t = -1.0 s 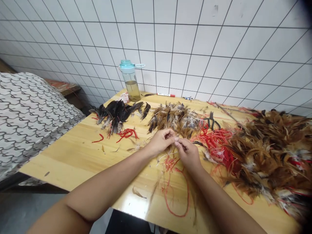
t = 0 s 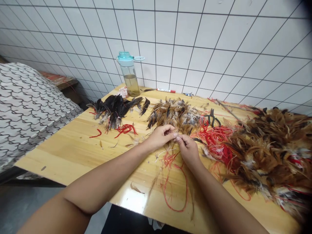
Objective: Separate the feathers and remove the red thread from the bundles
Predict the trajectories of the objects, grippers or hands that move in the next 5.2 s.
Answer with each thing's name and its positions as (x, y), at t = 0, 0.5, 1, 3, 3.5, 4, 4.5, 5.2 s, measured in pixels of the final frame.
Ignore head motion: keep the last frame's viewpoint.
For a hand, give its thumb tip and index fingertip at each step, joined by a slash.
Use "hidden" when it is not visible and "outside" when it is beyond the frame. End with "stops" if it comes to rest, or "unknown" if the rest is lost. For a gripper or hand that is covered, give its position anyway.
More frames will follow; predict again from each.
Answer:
small brown feather bundle tied with red thread: (177, 135) (178, 134) (180, 134) (181, 130) (179, 130) (178, 131) (185, 126) (183, 122)
left hand: (179, 135)/(176, 135) (181, 135)/(175, 135) (179, 132)/(173, 132) (167, 127)/(168, 129) (179, 132)/(177, 131) (179, 134)/(174, 133) (169, 114)/(173, 114) (173, 121)/(175, 122)
right hand: (177, 137)/(174, 142) (180, 135)/(176, 140) (186, 133)/(179, 138) (182, 132)/(180, 135) (178, 134)/(177, 137) (178, 134)/(177, 138) (187, 128)/(184, 131) (185, 124)/(183, 127)

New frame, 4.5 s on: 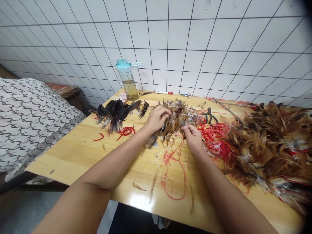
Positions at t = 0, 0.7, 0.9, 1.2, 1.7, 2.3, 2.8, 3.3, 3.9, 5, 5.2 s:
small brown feather bundle tied with red thread: (183, 124) (180, 121) (181, 121) (181, 121) (176, 123) (177, 124) (180, 122) (179, 123) stops
left hand: (167, 114)/(171, 114) (171, 121)/(173, 122) (169, 115)/(171, 115) (173, 116)/(171, 117) (173, 119)/(172, 119) (176, 120)/(173, 120) (172, 118)/(170, 117) (167, 116)/(166, 116) (168, 121)/(169, 121) (176, 125)/(173, 123) (177, 126)/(173, 125)
right hand: (184, 126)/(182, 129) (182, 122)/(181, 126) (182, 123)/(181, 126) (182, 123)/(180, 127) (179, 126)/(177, 128) (176, 128)/(177, 131) (178, 125)/(180, 128) unknown

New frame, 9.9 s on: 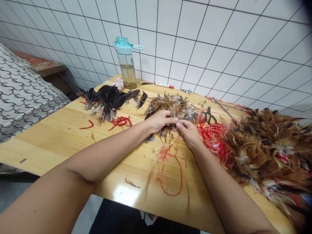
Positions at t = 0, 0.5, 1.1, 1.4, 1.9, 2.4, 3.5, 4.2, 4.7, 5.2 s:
small brown feather bundle tied with red thread: (176, 120) (176, 121) (175, 122) (177, 121) (179, 121) (177, 121) (181, 119) (179, 119) (181, 116) (182, 116)
left hand: (181, 121)/(175, 121) (181, 124)/(178, 122) (180, 124)/(174, 123) (175, 124)/(169, 123) (166, 130)/(163, 129) (178, 117)/(174, 118) (172, 120)/(172, 121) (175, 119)/(173, 120) (174, 116)/(175, 116) (172, 122)/(172, 123)
right hand: (176, 123)/(175, 124) (175, 124)/(174, 127) (174, 125)/(173, 128) (178, 121)/(177, 126) (179, 120)/(178, 125) (175, 122)/(173, 125) (181, 120)/(178, 123) (179, 122)/(176, 124) (181, 120)/(178, 123) (182, 120)/(179, 124)

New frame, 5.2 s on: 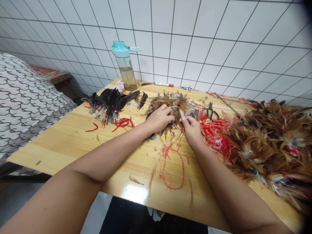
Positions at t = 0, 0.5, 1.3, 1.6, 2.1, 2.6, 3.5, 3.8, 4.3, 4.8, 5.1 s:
small brown feather bundle tied with red thread: (182, 114) (178, 116) (177, 119) (184, 115) (177, 117) stops
left hand: (172, 120)/(173, 121) (175, 118)/(174, 118) (174, 116)/(176, 114) (174, 115)/(175, 116) (181, 120)/(177, 121) (178, 113)/(171, 116) (179, 114)/(174, 116) (180, 115)/(175, 117) (180, 118)/(173, 118) stops
right hand: (182, 117)/(180, 121) (178, 120)/(177, 124) (175, 120)/(177, 125) (181, 116)/(180, 121) (176, 121)/(175, 126) (172, 123)/(172, 124) (173, 122)/(173, 125) (174, 122)/(173, 125) (175, 121)/(174, 122) (173, 122)/(173, 125) (173, 122)/(174, 125)

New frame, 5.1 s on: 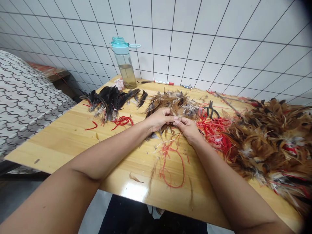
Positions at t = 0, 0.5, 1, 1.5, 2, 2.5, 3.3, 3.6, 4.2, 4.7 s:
small brown feather bundle tied with red thread: (175, 116) (178, 117) (176, 117) (174, 115) (175, 114) (174, 113) (174, 114) (174, 116) (179, 116) (181, 114)
left hand: (181, 119)/(175, 118) (181, 119)/(176, 119) (181, 120)/(176, 118) (179, 117)/(175, 118) (179, 114)/(174, 118) (179, 112)/(173, 117) (180, 114)/(173, 118) (181, 121)/(177, 119) (174, 112)/(173, 109) (165, 113)/(166, 115)
right hand: (174, 121)/(174, 124) (176, 118)/(177, 123) (176, 121)/(175, 125) (173, 122)/(173, 123) (173, 121)/(173, 123) (174, 120)/(173, 124) (175, 118)/(174, 121) (174, 121)/(174, 123) (178, 117)/(178, 121) (180, 116)/(179, 120)

